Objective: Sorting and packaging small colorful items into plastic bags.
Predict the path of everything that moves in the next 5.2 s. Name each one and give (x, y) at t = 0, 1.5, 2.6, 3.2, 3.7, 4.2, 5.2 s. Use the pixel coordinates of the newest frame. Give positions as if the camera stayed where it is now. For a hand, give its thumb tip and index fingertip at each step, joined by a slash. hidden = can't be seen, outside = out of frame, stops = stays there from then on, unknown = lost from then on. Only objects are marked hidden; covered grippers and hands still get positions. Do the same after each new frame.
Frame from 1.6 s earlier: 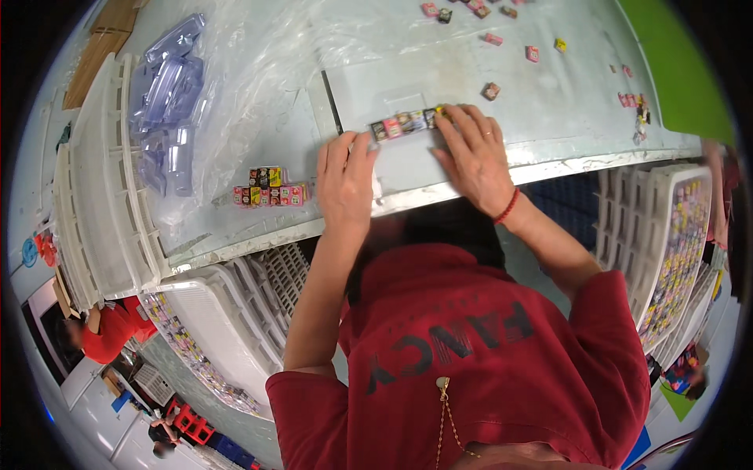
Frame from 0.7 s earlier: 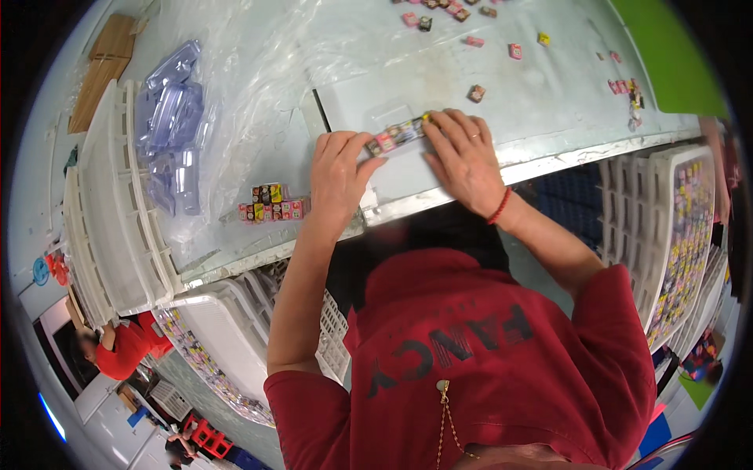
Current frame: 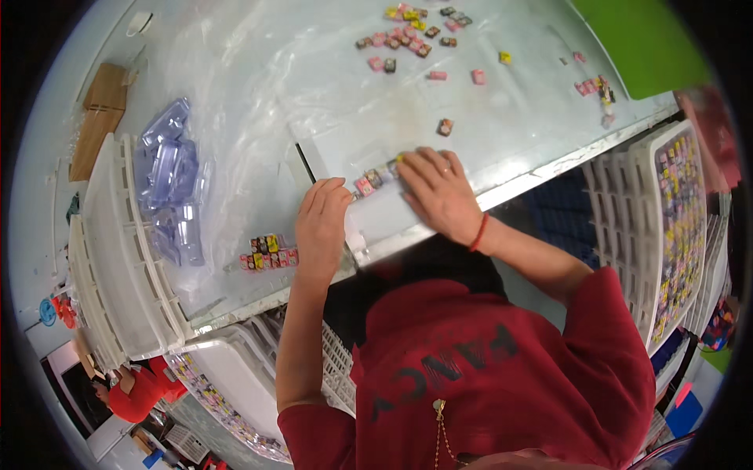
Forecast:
small black block: hidden (333, 130) hidden hidden (355, 193) hidden hidden
small pink block: (375, 63) (379, 66) (368, 171) hidden hidden hidden hidden
left hand: (344, 197)/(344, 188) (341, 135)/(332, 122) (364, 204)/(355, 193) (354, 201)/(349, 195) (349, 202)/(345, 195) (349, 201)/(346, 193) (393, 221)/(377, 185)
right hand: (411, 194)/(402, 165) (383, 73)/(381, 63) (380, 175)/(373, 162) (372, 191)/(362, 180) (374, 190)/(372, 187) (374, 200)/(365, 190) (408, 215)/(390, 174)

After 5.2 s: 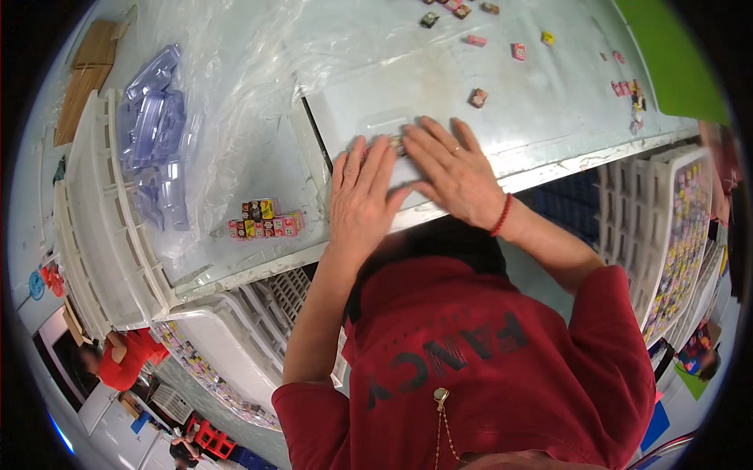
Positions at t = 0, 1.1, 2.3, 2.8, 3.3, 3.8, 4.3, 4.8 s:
pile of small colorful blocks: (453, 7) (453, 7) (453, 7) (453, 7) outside (451, 35) (443, 45) (452, 44)
left hand: (404, 191)/(391, 149) (393, 166)/(381, 131) (397, 167)/(382, 140) (442, 19)/outside (448, 4)/outside (382, 30)/(383, 14) (417, 33)/(414, 19) (417, 33)/(418, 16)
right hand: (421, 186)/(408, 139) (420, 159)/(410, 127) (442, 179)/(447, 125) (492, 10)/outside outside (490, 9)/outside (441, 24)/(432, 13) (434, 15)/outside

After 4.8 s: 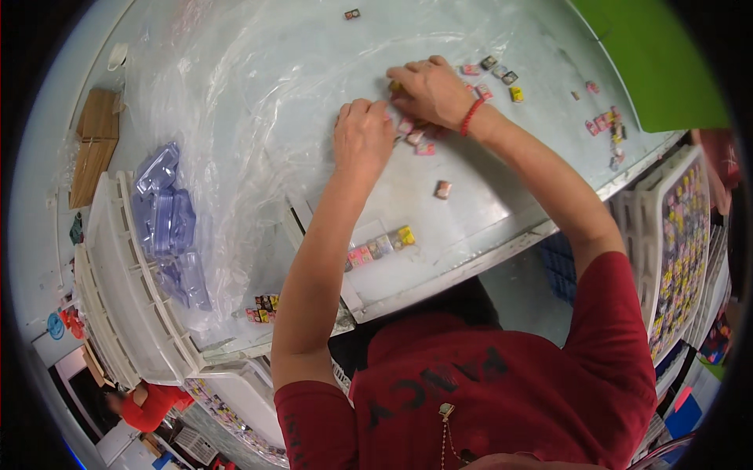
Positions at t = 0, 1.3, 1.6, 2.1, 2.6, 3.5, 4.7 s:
pile of small colorful blocks: (418, 129) (452, 88) stops
small yellow block: (397, 87) (385, 180) (385, 180) (385, 180) (385, 180) (356, 175) hidden
small black block: hidden hidden hidden (403, 142) (406, 144) (404, 158) (382, 227)
left hand: (384, 122)/(382, 105) (378, 193)/(365, 171) (370, 200)/(353, 174) (369, 196)/(359, 167) (370, 189)/(363, 163) (366, 185)/(358, 168) (366, 241)/(367, 226)
right hand: (397, 99)/(394, 80) (396, 150)/(385, 137) (395, 144)/(389, 127) (407, 150)/(396, 136) (412, 152)/(403, 137) (407, 170)/(402, 155) (388, 237)/(381, 224)

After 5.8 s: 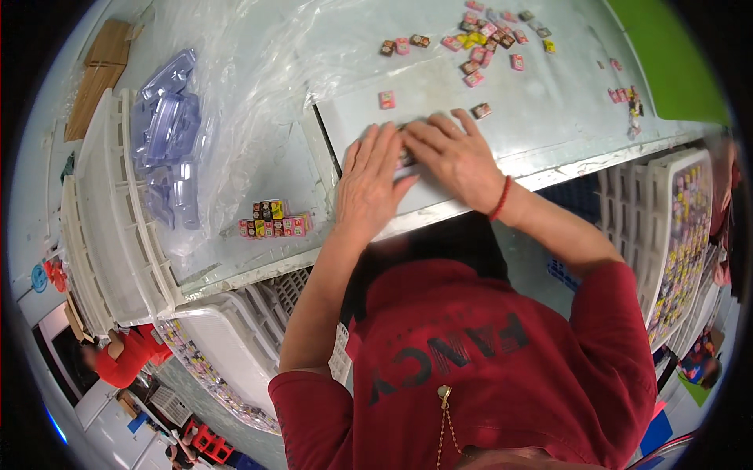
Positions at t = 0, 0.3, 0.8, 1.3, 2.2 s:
left hand: (410, 180)/(396, 135) (410, 182)/(401, 138) (416, 186)/(410, 143) (411, 184)/(407, 142) (361, 168)/(354, 152)
right hand: (429, 158)/(411, 135) (425, 164)/(411, 135) (424, 162)/(419, 136) (428, 175)/(421, 154) (459, 137)/(456, 122)

